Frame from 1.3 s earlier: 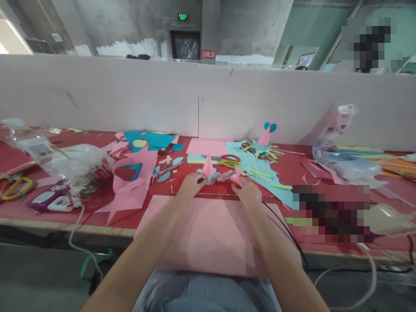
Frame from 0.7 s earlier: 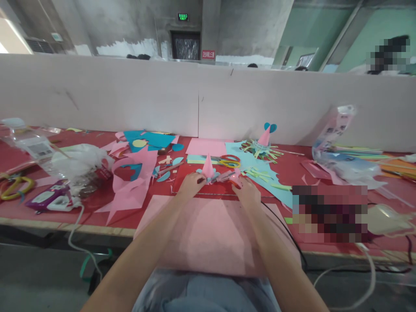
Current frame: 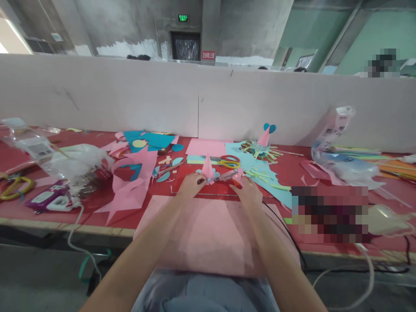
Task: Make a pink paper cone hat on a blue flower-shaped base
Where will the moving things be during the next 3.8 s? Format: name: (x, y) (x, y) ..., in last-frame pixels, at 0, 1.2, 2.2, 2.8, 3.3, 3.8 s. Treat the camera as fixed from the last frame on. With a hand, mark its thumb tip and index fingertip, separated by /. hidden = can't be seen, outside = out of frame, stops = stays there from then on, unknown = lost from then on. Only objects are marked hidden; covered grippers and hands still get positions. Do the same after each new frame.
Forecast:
small pink glue gun: (234, 175) (240, 174) (240, 172) (242, 173) (241, 171) (245, 171)
left hand: (206, 181)/(206, 183) (207, 183)/(210, 184) (212, 186)/(214, 183) (211, 186)/(212, 185) (203, 174)/(206, 172) (211, 177)/(203, 158)
right hand: (233, 184)/(241, 177) (237, 180)/(242, 181) (237, 180)/(243, 182) (237, 180)/(243, 184) (237, 180)/(243, 182) (241, 178)/(246, 180)

